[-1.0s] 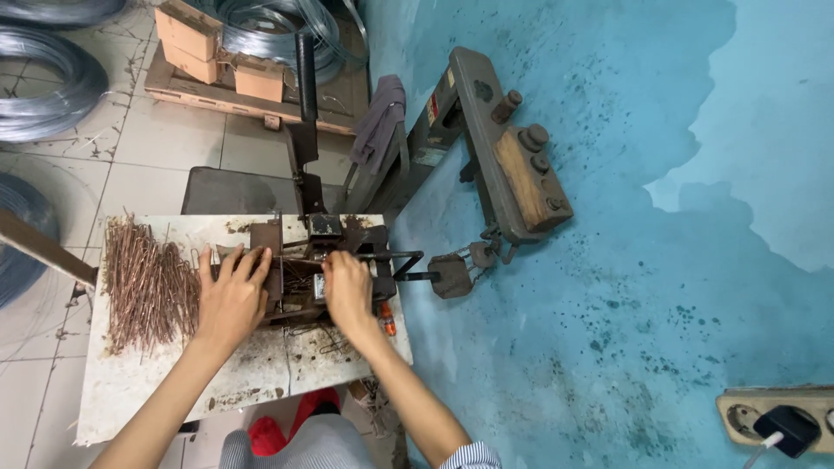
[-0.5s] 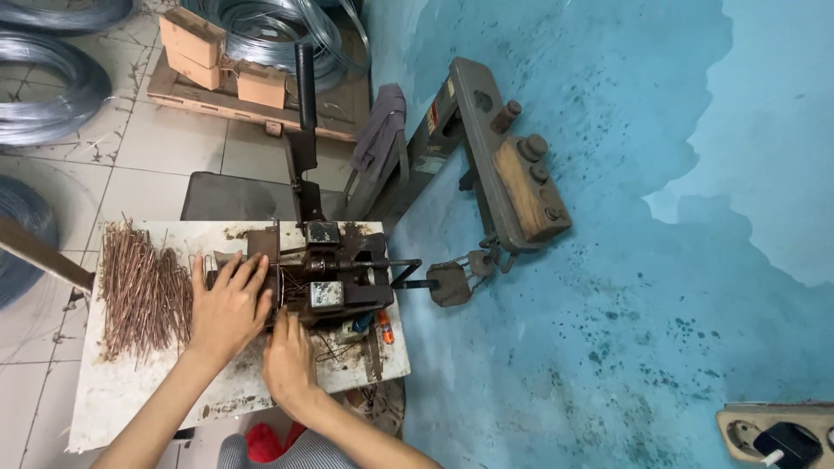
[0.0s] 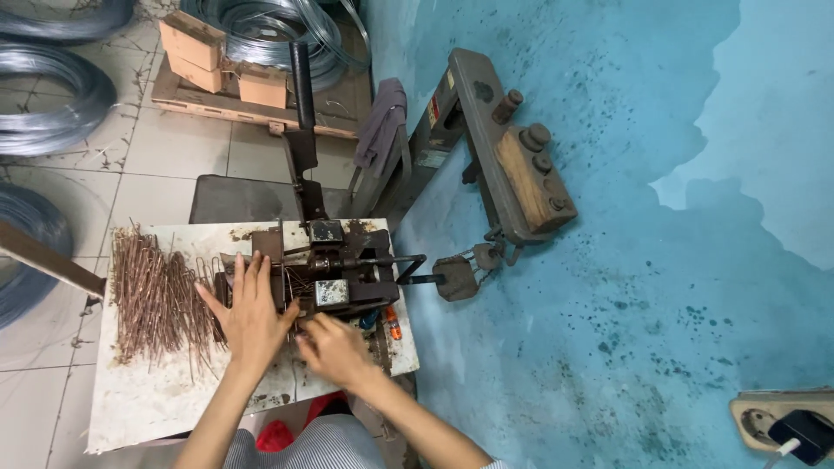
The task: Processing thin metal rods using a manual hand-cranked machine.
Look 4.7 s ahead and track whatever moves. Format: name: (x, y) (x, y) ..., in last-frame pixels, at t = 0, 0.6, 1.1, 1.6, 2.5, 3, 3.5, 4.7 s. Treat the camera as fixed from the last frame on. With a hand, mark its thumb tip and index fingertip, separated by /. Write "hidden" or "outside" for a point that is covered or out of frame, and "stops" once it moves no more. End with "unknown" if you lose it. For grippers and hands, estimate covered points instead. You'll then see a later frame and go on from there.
black metal hand crank: (412, 270) (415, 265) (405, 264) (401, 225) (398, 229) (404, 265) stops
hinged metal lever with black grip: (304, 132) (304, 132) (304, 132) (304, 132) (304, 132) (304, 132) (309, 141) (337, 295)
left hand: (304, 302)/(265, 254) (291, 307)/(291, 267) (288, 304)/(276, 256) (288, 307)/(277, 258) (289, 306)/(279, 259) (289, 230)/(270, 209) (307, 145)/(283, 139) (413, 352)/(391, 348)
right hand: (297, 341)/(301, 327) (405, 251)/(413, 257) (402, 251)/(405, 278) (398, 252)/(396, 239) (400, 250)/(390, 257) (385, 238)/(392, 234) (383, 238)/(385, 236) (412, 236)/(399, 229)

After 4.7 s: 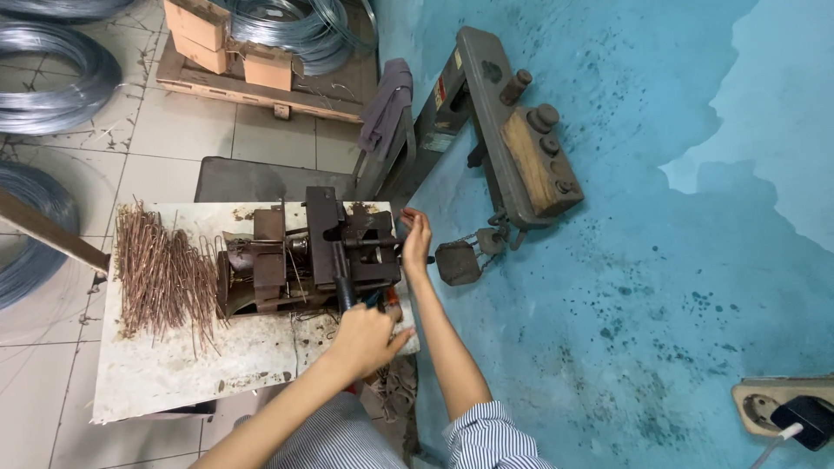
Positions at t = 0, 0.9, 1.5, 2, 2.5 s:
black metal hand crank: (407, 249) (415, 279) (418, 202) (404, 256) (411, 281)
hinged metal lever with black grip: (341, 271) (336, 252) stops
left hand: (416, 329)/(394, 325) (402, 331)/(396, 296) (402, 321)/(403, 282) (397, 324)/(398, 280) (399, 319)/(400, 273)
right hand: (418, 215)/(405, 209) (439, 297)/(437, 299) (441, 161)/(460, 141) (399, 274)/(394, 260) (431, 300)/(431, 297)

